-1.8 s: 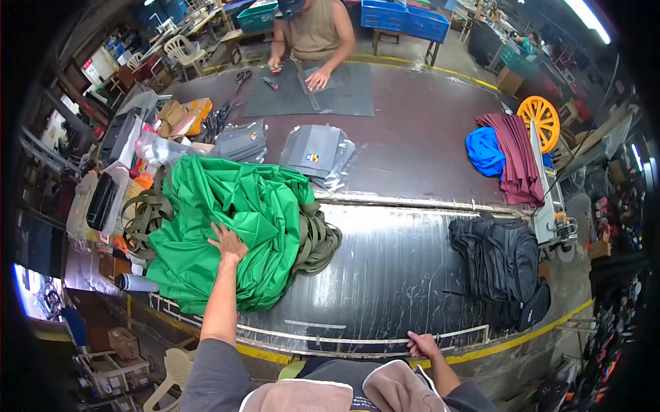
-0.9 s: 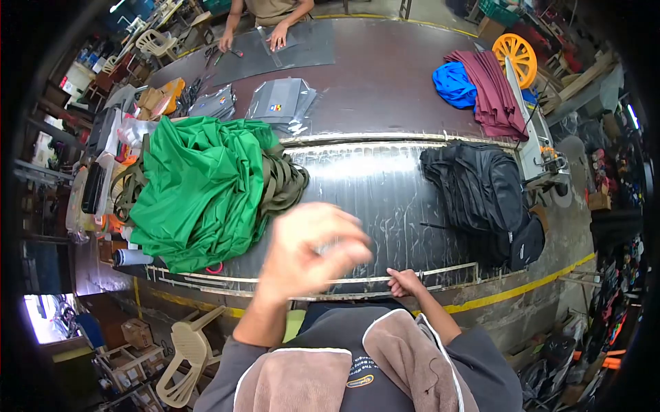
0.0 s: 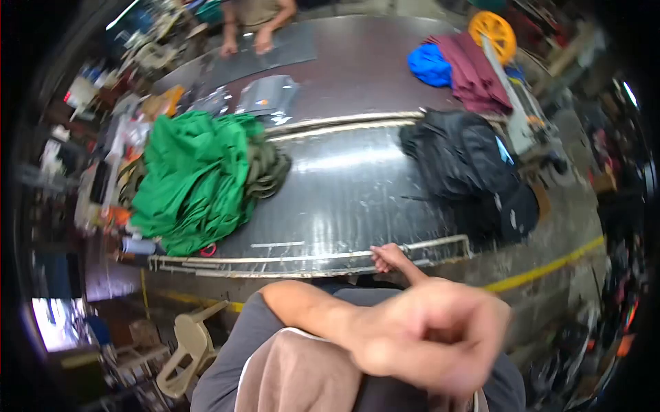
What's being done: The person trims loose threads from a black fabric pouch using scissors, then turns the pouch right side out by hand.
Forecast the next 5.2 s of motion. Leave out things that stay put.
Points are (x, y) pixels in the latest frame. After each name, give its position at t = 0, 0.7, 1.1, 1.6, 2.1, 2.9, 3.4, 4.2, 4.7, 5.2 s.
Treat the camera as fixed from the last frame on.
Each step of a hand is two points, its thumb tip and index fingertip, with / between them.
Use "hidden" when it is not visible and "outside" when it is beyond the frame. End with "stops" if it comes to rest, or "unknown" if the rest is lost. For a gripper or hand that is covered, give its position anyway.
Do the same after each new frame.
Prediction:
stack of black fabric pouches: (454, 154) (454, 154) (454, 154) (454, 154) (451, 155) (446, 152) (437, 148) (386, 143) stops
stack of black Yamaha bags: (513, 211) (513, 211) (513, 211) (513, 211) (513, 211) (513, 211) (513, 211) (513, 211) (513, 211) (498, 205)
left hand: (473, 386)/(468, 376) outside/(370, 408) outside/(379, 403) outside (360, 398)/(406, 390) (298, 293)/(301, 295) (307, 335)/(308, 337) (299, 273)/(299, 275) stops
right hand: (371, 247)/(373, 258) (371, 246)/(373, 259) (371, 247)/(372, 259) (401, 237)/(399, 240) (482, 158)/(504, 163) (470, 144)/(472, 151) (459, 139)/(453, 143) (417, 140)/(435, 136) (529, 224)/(524, 233) (511, 212)/(511, 222)

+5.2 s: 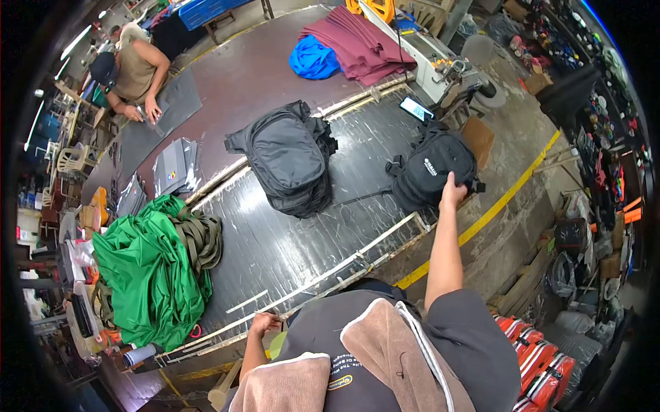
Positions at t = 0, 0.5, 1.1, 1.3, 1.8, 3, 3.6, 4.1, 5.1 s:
stack of black Yamaha bags: (433, 170) (433, 170) (430, 205) (438, 205) (422, 200) (377, 105) (367, 128) stops
left hand: (277, 316)/(279, 318) (277, 316)/(279, 320) (275, 298)/(274, 299) (299, 267)/(300, 257) (362, 203)/(359, 184) (358, 213)/(355, 195) (363, 200)/(358, 180) (362, 199)/(358, 182) (243, 314)/(231, 304)
right hand: (450, 170)/(455, 178) (437, 173)/(428, 183) (439, 226)/(433, 221) (448, 232)/(445, 224) (429, 218)/(427, 217) (403, 121)/(397, 118) (404, 128)/(411, 125) (405, 222)/(410, 213) (406, 229)/(406, 223)

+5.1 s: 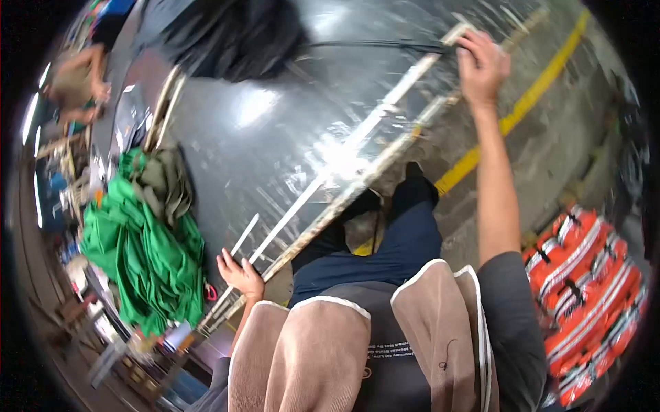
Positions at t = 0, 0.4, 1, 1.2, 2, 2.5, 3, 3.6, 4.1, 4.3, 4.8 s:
stack of black fabric pouches: (229, 36) (229, 36) (229, 36) (229, 36) (229, 36) (229, 36) (229, 36) (213, 26) (176, 124) (157, 158) (158, 155)
black fabric pouch: (176, 3) (176, 3) (176, 3) (176, 3) (176, 3) (176, 3) (176, 3) (169, 3) (136, 105) (124, 155) (113, 167)
pink-handled scissors: (210, 294) (210, 294) (210, 294) (211, 292) (237, 270) (229, 282) stops
left hand: (244, 260)/(223, 251) (243, 268)/(222, 260) (223, 297)/(208, 297) (223, 298)/(212, 297) (256, 287)/(247, 290) (257, 291)/(241, 287) (273, 251)/(253, 235) (272, 245)/(253, 228) (273, 245)/(254, 230) (273, 245)/(254, 230) (261, 250)/(248, 242)
right hand: (461, 50)/(458, 40) (464, 42)/(463, 30) (339, 150)/(346, 139) (326, 152)/(333, 147) (226, 214)/(227, 175) (247, 214)/(255, 195) (247, 31)/outside (243, 43)/(263, 14) (203, 149)/(209, 130) (179, 183)/(180, 147) (125, 193)/(116, 187)

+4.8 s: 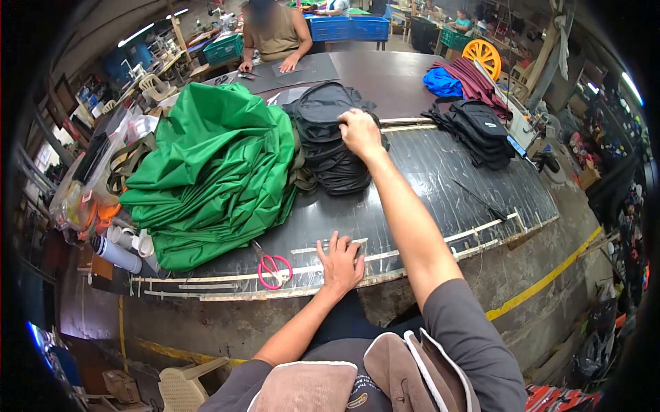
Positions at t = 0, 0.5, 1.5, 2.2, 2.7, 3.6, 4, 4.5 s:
black fabric pouch: (330, 108) (436, 153) (393, 235) (393, 235) (393, 235) (392, 235) (382, 247) (375, 240)
pink-handled scissors: (271, 268) (271, 268) (271, 268) (276, 264) (289, 286) (454, 249) (457, 277) (434, 306)
left hand: (362, 258)/(357, 245) (333, 270)/(334, 265) outside (279, 258)/(258, 244) (290, 275)/(276, 254) (393, 284)/(401, 266) (414, 271)/(432, 288) (425, 260)/(421, 249)
right hand: (340, 126)/(338, 116) (455, 210)/(456, 199) (434, 275)/(433, 271) (395, 289)/(394, 285) (354, 314)/(349, 312) (452, 247)/(460, 246) (444, 275)/(451, 269) (425, 306)/(429, 302)

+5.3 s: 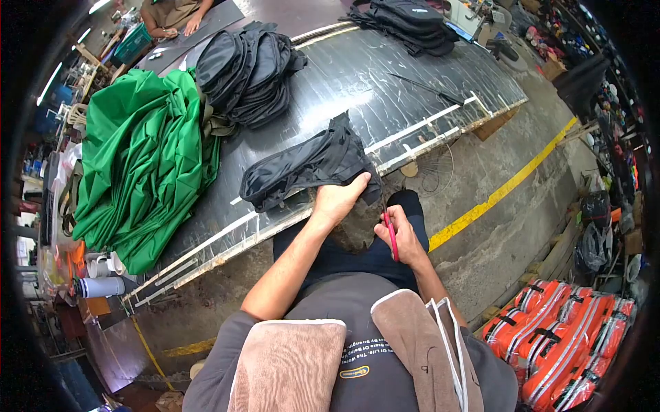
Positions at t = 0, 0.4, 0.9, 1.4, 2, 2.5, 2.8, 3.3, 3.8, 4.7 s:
black fabric pouch: (307, 165) (307, 163) (254, 147) (360, 131) (366, 141) (300, 168) (298, 170) (301, 169) (304, 169) (312, 150)
pink-handled scissors: (389, 225) (388, 226) (390, 217) (395, 212) (414, 172) (405, 174) (389, 213) (382, 213) (381, 215) (382, 220)
left hand: (366, 175)/(355, 168) (364, 173)/(355, 167) (297, 153)/(307, 135) (334, 167)/(307, 143) (372, 196)/(369, 200) (366, 162)/(371, 170) (355, 165)/(367, 181) (364, 182)/(362, 197) (367, 186)/(364, 206) (358, 192)/(349, 204)
right hand: (373, 226)/(384, 219) (375, 223)/(384, 227) (382, 212)/(380, 216) (385, 207)/(384, 208) (396, 168)/(405, 162) (394, 168)/(396, 170) (378, 210)/(381, 210) (373, 211)/(374, 209) (369, 211)/(374, 211) (370, 218)/(377, 220)

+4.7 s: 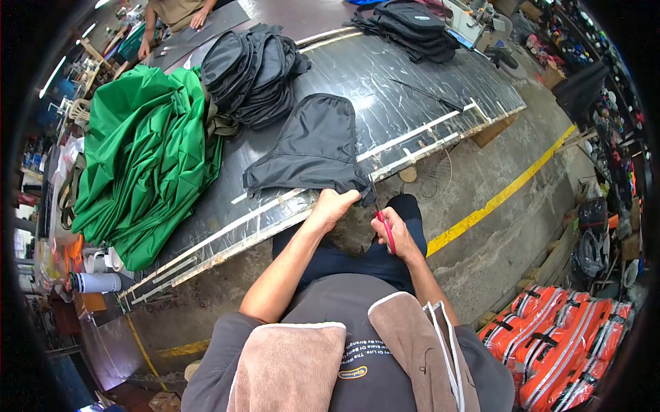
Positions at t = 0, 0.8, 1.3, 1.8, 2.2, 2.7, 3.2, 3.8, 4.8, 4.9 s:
black fabric pouch: (315, 151) (315, 152) (311, 151) (291, 97) (262, 125) (270, 128) (269, 130) (295, 106) (308, 153) (312, 153)
pink-handled scissors: (383, 221) (383, 222) (390, 217) (394, 217) (389, 216) (379, 193) (380, 197) (378, 201) (388, 232) (387, 234)
left hand: (359, 194)/(350, 206) (360, 193)/(348, 208) (266, 180)/(275, 187) (274, 88)/(277, 74) (334, 128)/(332, 130) (358, 131)/(345, 136) (367, 142)/(353, 145) (355, 151)/(341, 147) (364, 184)/(365, 198) (366, 186)/(362, 205)
right hand: (370, 220)/(377, 222) (371, 219)/(379, 224) (384, 210)/(383, 218) (384, 214)/(385, 216) (377, 216)/(380, 214) (371, 197)/(367, 183) (369, 193)/(370, 189) (366, 204)/(366, 196) (380, 229)/(379, 233) (378, 232)/(379, 236)

